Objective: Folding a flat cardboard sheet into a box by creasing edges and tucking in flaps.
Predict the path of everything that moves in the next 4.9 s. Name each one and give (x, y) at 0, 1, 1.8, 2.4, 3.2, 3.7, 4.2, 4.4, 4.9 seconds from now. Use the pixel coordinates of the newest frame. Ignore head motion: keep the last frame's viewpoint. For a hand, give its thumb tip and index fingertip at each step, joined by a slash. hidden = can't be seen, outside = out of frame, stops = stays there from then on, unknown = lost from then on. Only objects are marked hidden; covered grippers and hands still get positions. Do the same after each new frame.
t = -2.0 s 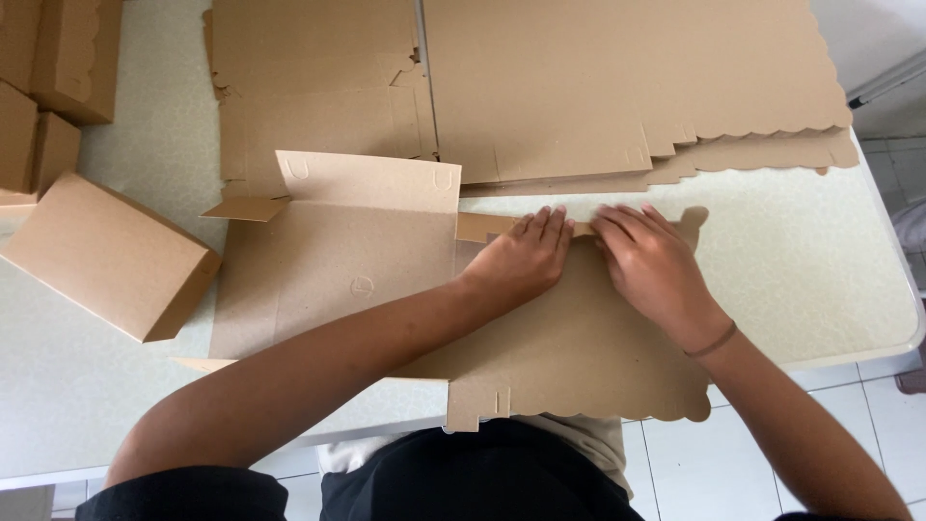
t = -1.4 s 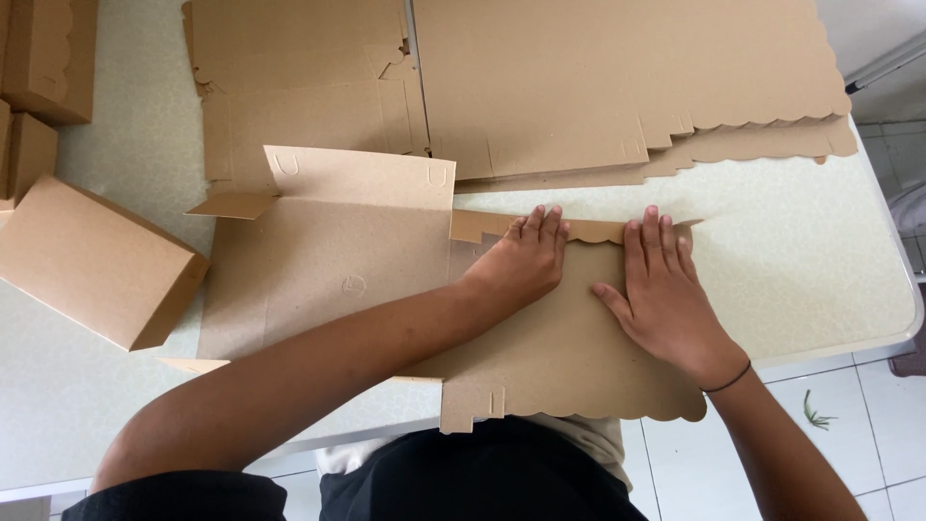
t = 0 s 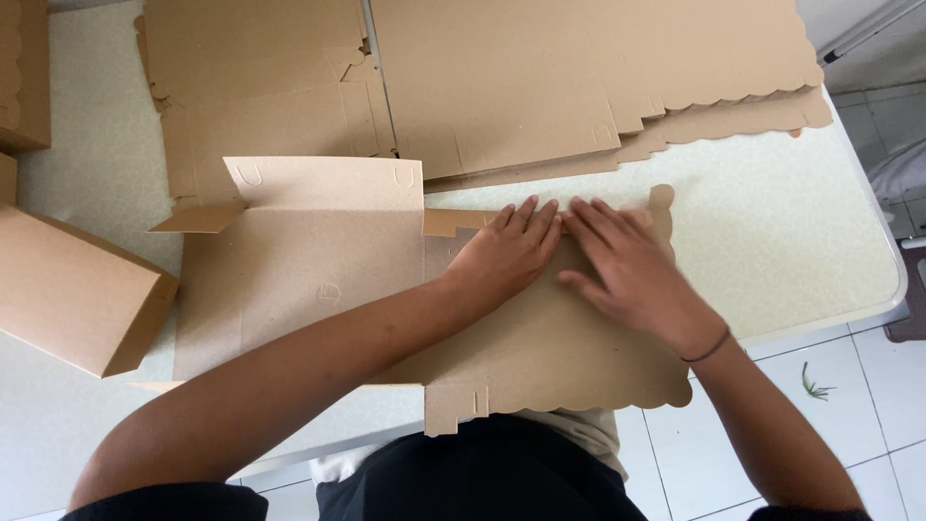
brown cardboard box blank with scalloped edges: (427, 301) (426, 302) (422, 300) (425, 300) (425, 280) (418, 279) (414, 287) stops
left hand: (520, 258)/(556, 225) (527, 268)/(552, 225) (524, 264)/(549, 221) (530, 266)/(555, 223) (446, 361)/(456, 388) (458, 348)/(464, 353) (435, 365)/(440, 386) (437, 377)/(439, 397) (475, 370)/(479, 382)
right hand: (555, 272)/(564, 220) (549, 290)/(569, 221) (659, 217)/(655, 215) (656, 245)/(666, 203) (534, 404)/(526, 342) (492, 345)/(491, 355) (475, 374)/(470, 374) (493, 375)/(488, 365) (502, 388)/(501, 366)

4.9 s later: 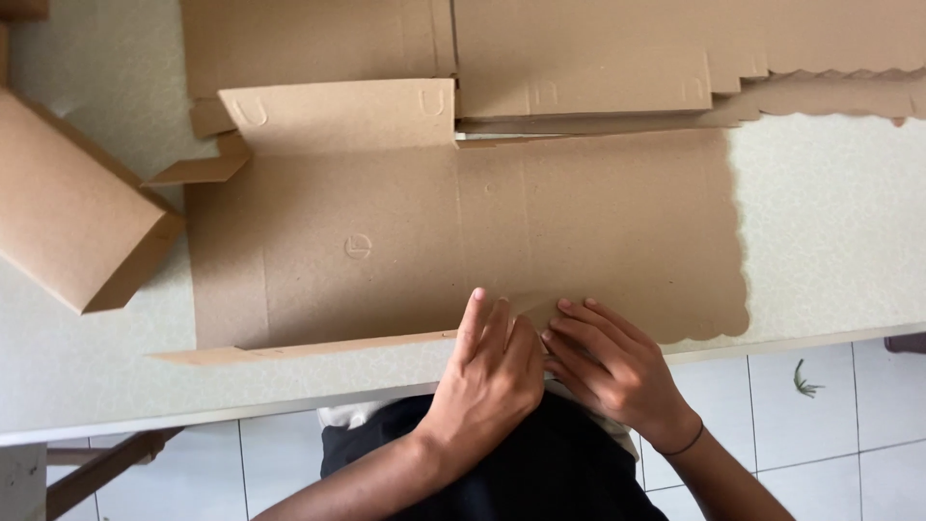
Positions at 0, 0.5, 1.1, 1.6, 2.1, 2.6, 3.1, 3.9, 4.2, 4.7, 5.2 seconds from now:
brown cardboard box blank with scalloped edges: (463, 239) (467, 236) (463, 236) (463, 233) (463, 232) (468, 225) (470, 227) (458, 227) (457, 229) (445, 231) (386, 218)
left hand: (520, 339)/(519, 351) (520, 339)/(520, 340) (517, 335)/(519, 340) (502, 322)/(511, 347) (496, 323)/(529, 306) (495, 355)/(511, 336) (510, 383)/(509, 330) (509, 375)/(504, 319) (514, 374)/(504, 320) (530, 358)/(555, 302) (518, 325)/(513, 322)
right hand: (542, 359)/(545, 337) (542, 368)/(548, 333) (548, 379)/(551, 333) (522, 346)/(540, 323) (531, 326)/(539, 327) (519, 313)/(533, 309) (512, 310)/(543, 301) (525, 340)/(528, 322) (550, 367)/(537, 329) (585, 336)/(584, 302) (564, 324)/(558, 314)

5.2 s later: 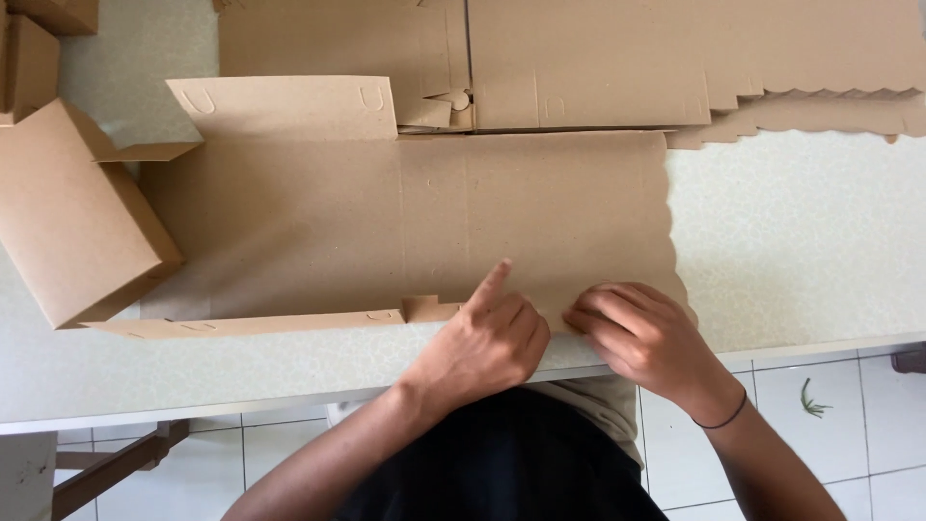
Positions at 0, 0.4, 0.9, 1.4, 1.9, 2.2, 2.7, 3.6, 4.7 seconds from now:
brown cardboard box blank with scalloped edges: (405, 224) (405, 224) (404, 222) (400, 223) (401, 222) (383, 226) (381, 224) (381, 226) (491, 256)
left hand: (529, 327)/(524, 325) (525, 294)/(525, 308) (569, 335)/(599, 295) (567, 352)/(588, 284) (576, 365)/(588, 285) (555, 364)/(573, 290) (555, 362)/(573, 290) (556, 362)/(573, 288) (700, 467)/(741, 467)
right hand: (574, 327)/(567, 317) (567, 309)/(574, 305) (590, 293)/(606, 280) (620, 294)/(638, 279) (620, 310)/(638, 276) (648, 343)/(647, 300) (643, 284)/(641, 284) (641, 308)/(643, 292) (848, 405)/(869, 402)

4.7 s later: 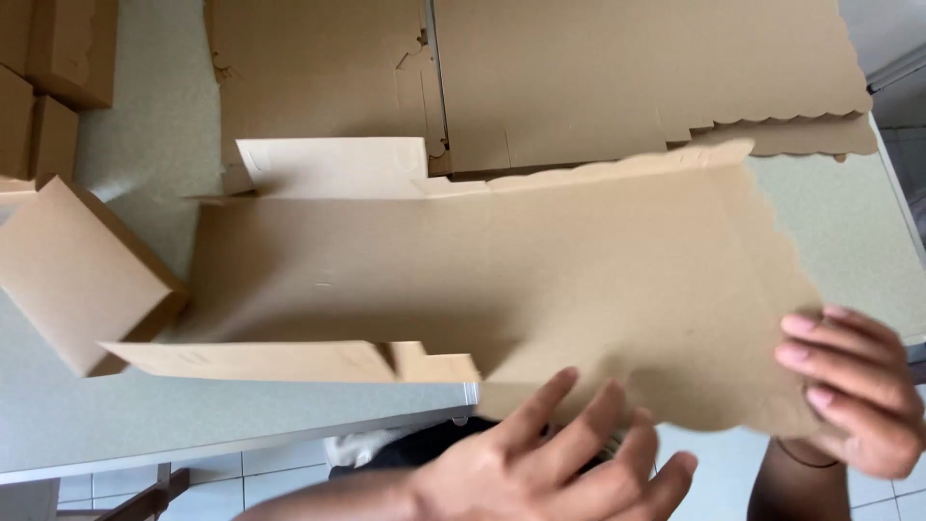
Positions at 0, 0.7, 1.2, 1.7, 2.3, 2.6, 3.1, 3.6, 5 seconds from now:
brown cardboard box blank with scalloped edges: (470, 282) (540, 235) (491, 190) (431, 151) (428, 152) (418, 146) (414, 151) stops
left hand: (652, 457)/(681, 452) (374, 437)/(330, 455) (329, 163)/(422, 59) (495, 422)/(460, 291) (457, 376)/(473, 371) (411, 373)/(442, 379) (437, 347)/(425, 367) (513, 378)/(510, 304) (440, 373)/(420, 356)

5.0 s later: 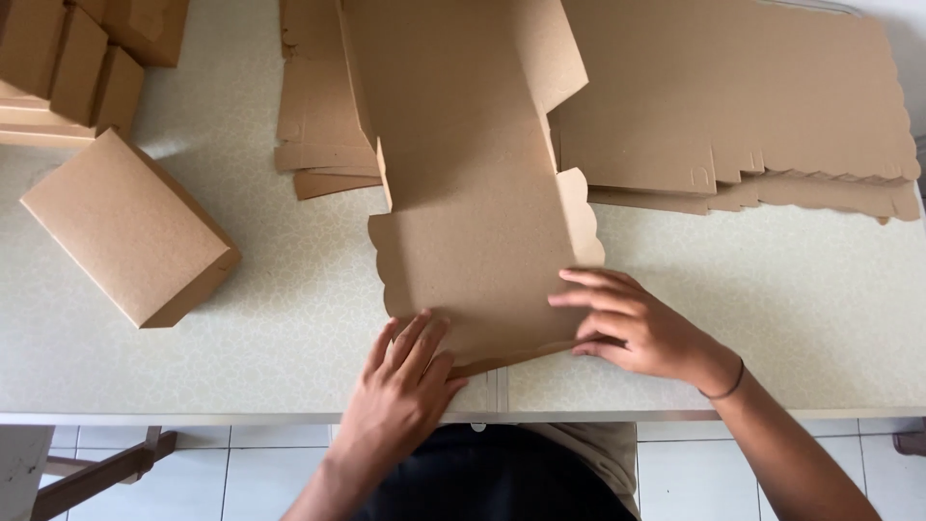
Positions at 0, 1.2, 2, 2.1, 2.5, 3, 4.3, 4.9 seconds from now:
brown cardboard box blank with scalloped edges: (466, 159) (491, 240) (483, 109) (490, 101) (493, 110) (492, 106) (503, 121) (511, 163)
left hand: (465, 378)/(446, 359) (396, 235)/(404, 244) (434, 149)/(387, 118) (432, 183)/(384, 119) (429, 168)/(375, 107) (489, 216)/(496, 148) (433, 248)/(386, 112) (441, 283)/(425, 182)
right hand: (571, 355)/(586, 347) (643, 246)/(600, 251) (578, 151)/(594, 172) (586, 150)/(595, 169) (570, 179)/(616, 117) (547, 185)/(545, 135) (599, 216)/(605, 157) (553, 281)/(627, 180)

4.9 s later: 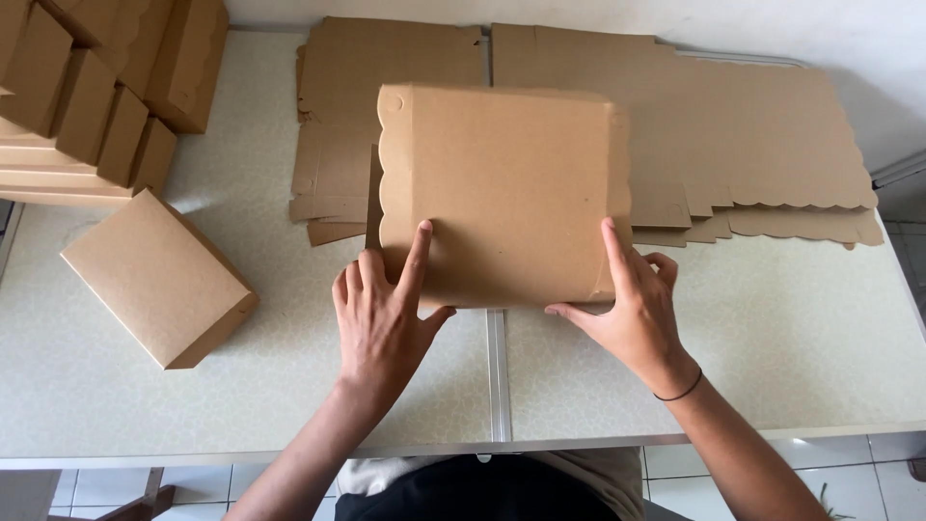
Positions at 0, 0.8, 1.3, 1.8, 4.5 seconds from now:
brown cardboard box blank with scalloped edges: (502, 205) (495, 229) (493, 248) (498, 253) (534, 286)
left hand: (443, 316)/(426, 225) (471, 311)/(471, 258) (456, 333)/(484, 288) (465, 335)/(495, 298) unknown
right hand: (547, 310)/(605, 216) (546, 328)/(589, 252) (550, 321)/(526, 285) (548, 318)/(522, 296) (738, 320)/(703, 314)

